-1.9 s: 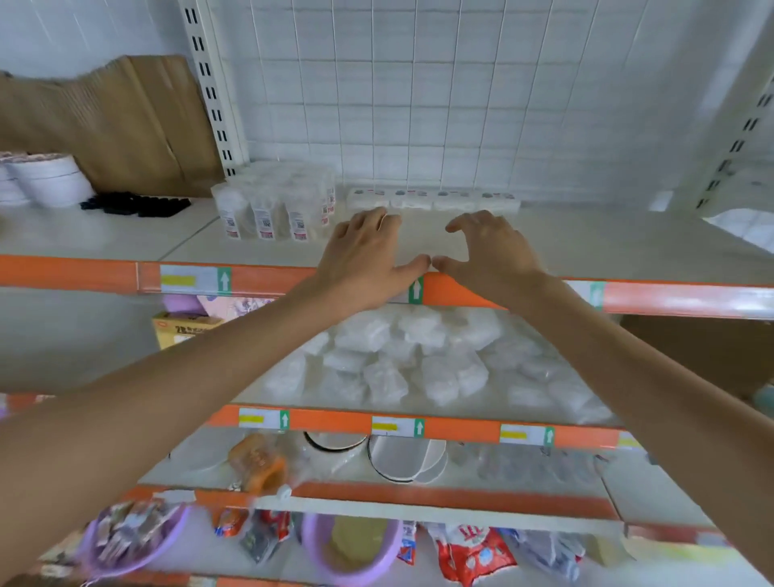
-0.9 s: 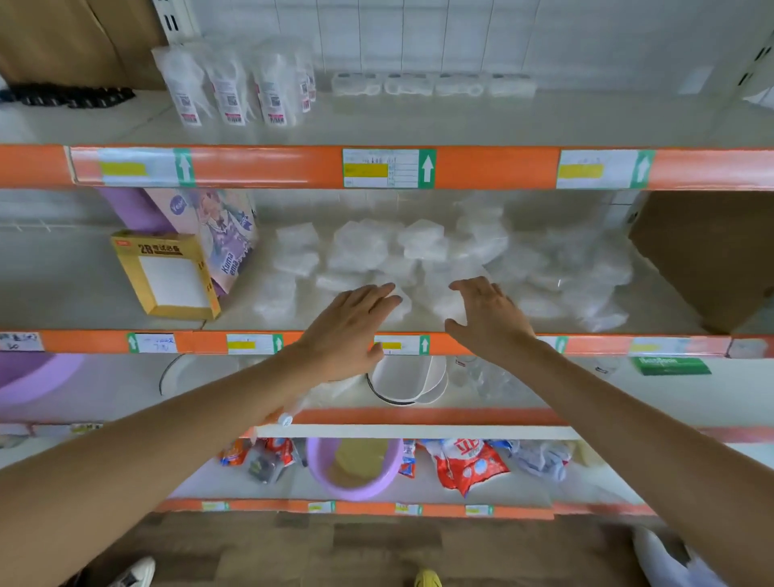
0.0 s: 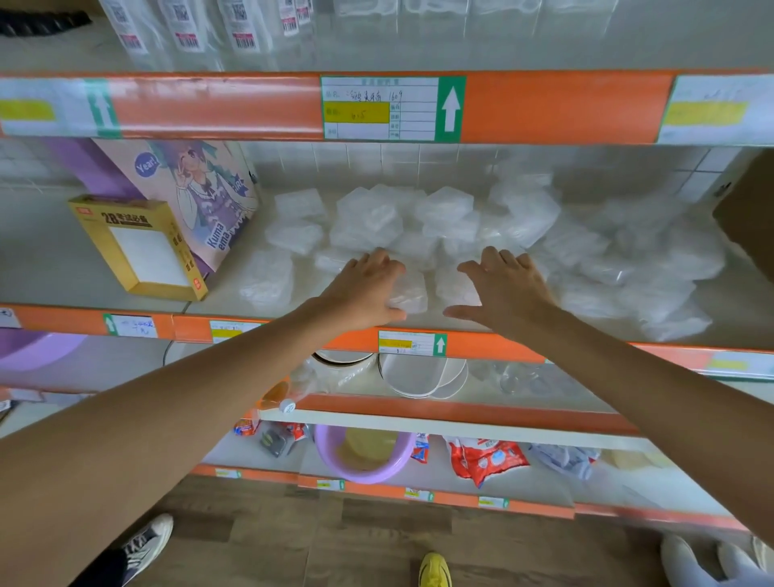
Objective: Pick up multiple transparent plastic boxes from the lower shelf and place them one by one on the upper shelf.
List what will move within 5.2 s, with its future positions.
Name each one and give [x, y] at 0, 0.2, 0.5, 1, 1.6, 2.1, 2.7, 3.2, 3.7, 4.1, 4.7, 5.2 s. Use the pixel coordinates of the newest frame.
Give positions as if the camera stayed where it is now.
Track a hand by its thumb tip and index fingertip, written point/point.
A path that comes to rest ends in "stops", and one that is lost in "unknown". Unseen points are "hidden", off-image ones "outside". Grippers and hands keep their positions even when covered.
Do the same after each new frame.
transparent plastic box with label: [408, 292] [407, 294] [400, 297] [385, 301] [382, 283] [438, 9] outside outside outside outside outside outside
transparent plastic box with label: [457, 286] [460, 292] [459, 288] [459, 284] [504, 273] [631, 50] [547, 73] stops
left hand: [403, 310]/[400, 269] [404, 313]/[401, 270] [402, 319]/[392, 276] [381, 326]/[374, 278] [378, 318]/[386, 240] [453, 75]/outside outside outside outside outside outside outside
right hand: [445, 310]/[463, 264] [471, 310]/[460, 266] [462, 305]/[455, 260] [451, 311]/[458, 258] [489, 314]/[498, 226] [618, 79]/outside [587, 55]/outside outside outside outside outside outside

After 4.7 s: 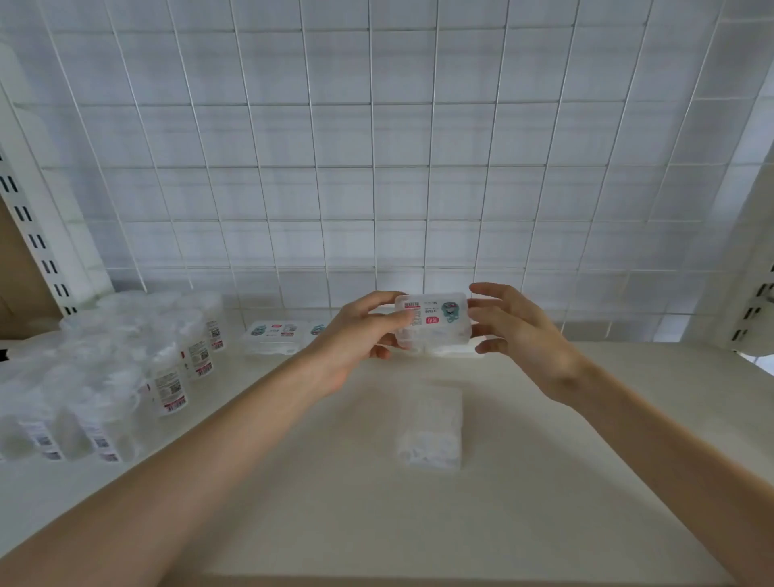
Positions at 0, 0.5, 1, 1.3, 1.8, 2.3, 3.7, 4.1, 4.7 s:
transparent plastic box with label: [432, 320] [455, 318] [442, 323] [444, 333] [522, 314] [518, 340] [501, 335] stops
transparent plastic box with label: [431, 426] [431, 426] [431, 426] [431, 426] [431, 426] [431, 426] [425, 421] [416, 348] [434, 332]
left hand: [412, 316]/[414, 300] [426, 316]/[427, 320] [410, 317]/[423, 313] [407, 316]/[427, 316] [419, 343]/[422, 326] [421, 350]/[422, 331] [454, 408]/[438, 388] [422, 316]/[408, 332] [395, 294]/[401, 340]
right hand: [471, 311]/[467, 290] [464, 326]/[456, 303] [451, 360]/[461, 289] [450, 358]/[449, 304] [526, 329]/[529, 303] [524, 352]/[523, 334] [472, 342]/[473, 343] [472, 316]/[454, 346] [459, 342]/[457, 313]

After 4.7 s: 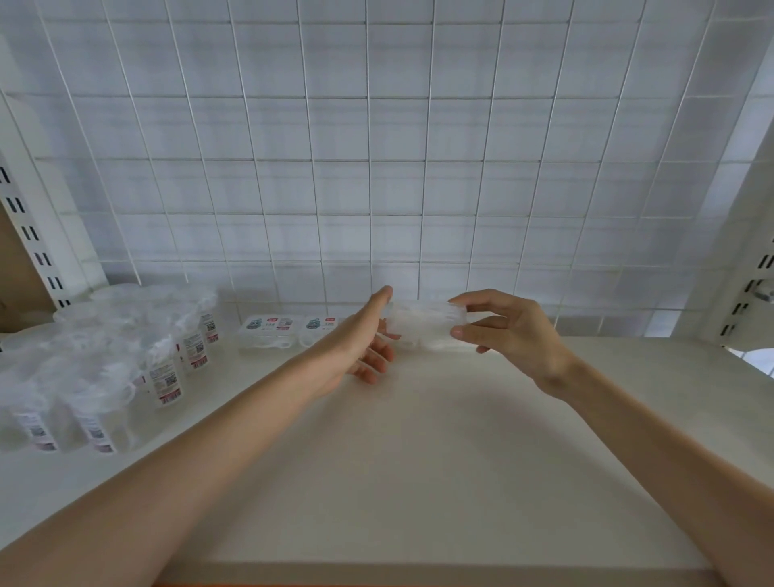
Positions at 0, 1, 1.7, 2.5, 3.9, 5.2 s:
transparent plastic box with label: [428, 326] [431, 326] [421, 327] [457, 321] [576, 334] [579, 347]
left hand: [390, 288]/[396, 334] [424, 314]/[421, 315] [412, 315]/[421, 299] [403, 302]/[414, 305] [543, 371]/[501, 326] outside/[257, 479]
right hand: [453, 336]/[451, 307] [450, 322]/[446, 310] [443, 358]/[446, 296] [463, 338]/[470, 303] [572, 352]/[571, 324] [437, 555]/[468, 446]

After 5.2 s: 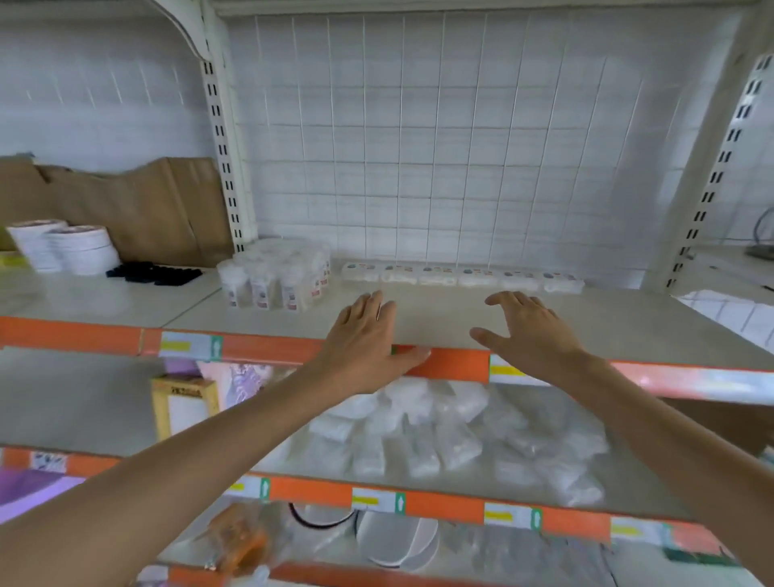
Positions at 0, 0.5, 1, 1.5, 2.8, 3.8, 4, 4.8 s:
transparent plastic box with label: [420, 450] [420, 450] [420, 450] [420, 450] [427, 470] [397, 467] [389, 444] [396, 312]
transparent plastic box with label: [457, 442] [457, 442] [457, 442] [457, 442] [452, 445] [460, 461] [462, 449] [471, 318]
left hand: [427, 345]/[392, 298] [422, 489]/[383, 398] [412, 518]/[380, 448] [402, 486]/[418, 447] [422, 485]/[423, 449] [396, 490]/[397, 440] [391, 474]/[388, 418] [406, 333]/[395, 294]
right hand: [471, 327]/[487, 297] [463, 450]/[475, 399] [461, 501]/[473, 458] [455, 459]/[460, 436] [451, 461]/[460, 429] [456, 480]/[460, 432] [455, 469]/[460, 414] [453, 332]/[459, 295]

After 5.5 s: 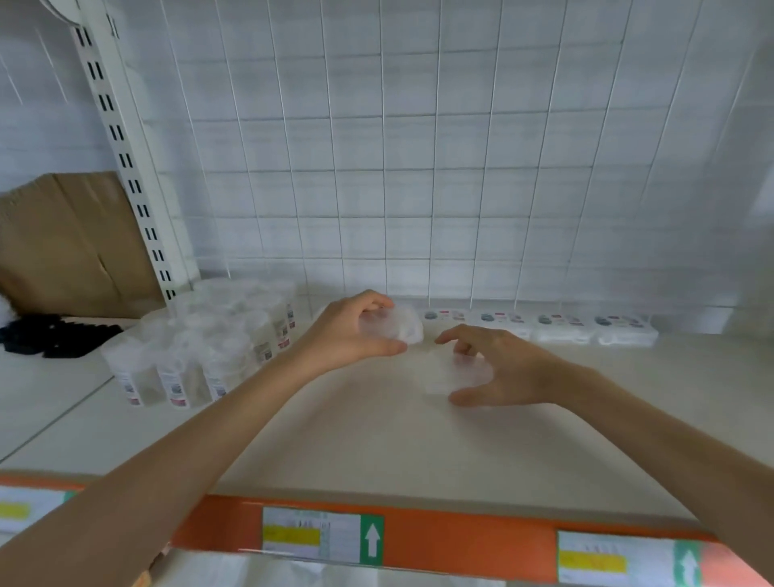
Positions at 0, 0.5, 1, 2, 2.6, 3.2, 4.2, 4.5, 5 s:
transparent plastic box with label: [393, 324] [415, 319] [414, 310] [412, 307] [417, 308] [415, 317] [351, 347] [343, 345] [339, 340]
transparent plastic box with label: [460, 373] [461, 377] [461, 377] [461, 377] [461, 377] [461, 377] [429, 365] stops
left hand: [404, 347]/[395, 308] [428, 340]/[418, 299] [413, 290]/[402, 284] [393, 303]/[398, 288] [404, 297]/[402, 298] [424, 346]/[416, 296] [339, 358]/[366, 330] [348, 353]/[355, 327] [353, 353]/[350, 326]
right hand: [448, 397]/[436, 342] [425, 307]/[430, 299] [433, 307]/[441, 283] [432, 304]/[434, 276] [426, 318]/[425, 296] [428, 318]/[429, 302] [412, 374]/[411, 340] stops

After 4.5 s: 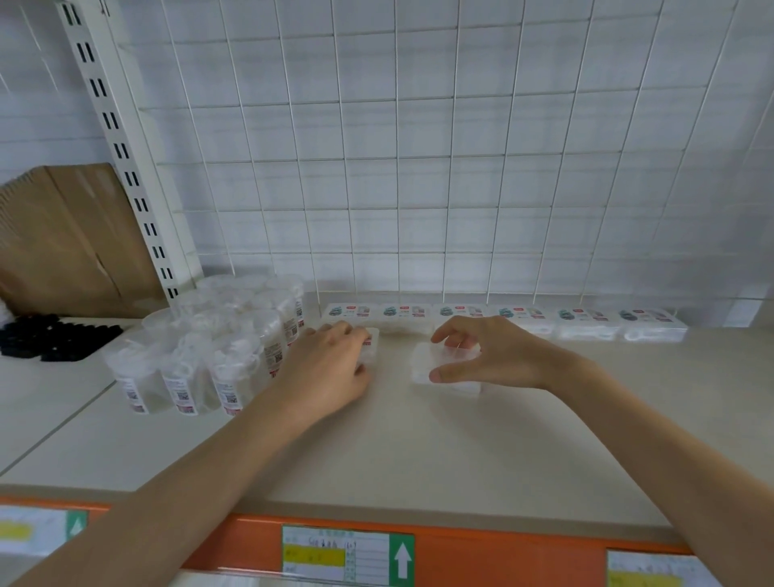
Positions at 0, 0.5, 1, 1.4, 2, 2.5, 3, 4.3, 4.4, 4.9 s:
transparent plastic box with label: [445, 367] [444, 366] [442, 366] [440, 334] [434, 308] [428, 301] [427, 305] [423, 331] [424, 337] [428, 353]
left hand: [362, 354]/[368, 327] [367, 354]/[362, 326] [369, 355]/[364, 316] [420, 303]/[413, 316] [412, 293]/[413, 297] [388, 270]/[394, 307] [400, 313]/[398, 280] [393, 295]/[407, 299] [379, 291]/[393, 293] [370, 338]/[370, 318]
right hand: [430, 375]/[428, 339] [428, 373]/[428, 338] [431, 387]/[428, 338] [435, 364]/[433, 307] [457, 290]/[450, 296] [455, 304]/[450, 278] [456, 321]/[444, 287] [425, 359]/[424, 304] [427, 362]/[427, 312] [436, 365]/[426, 350]

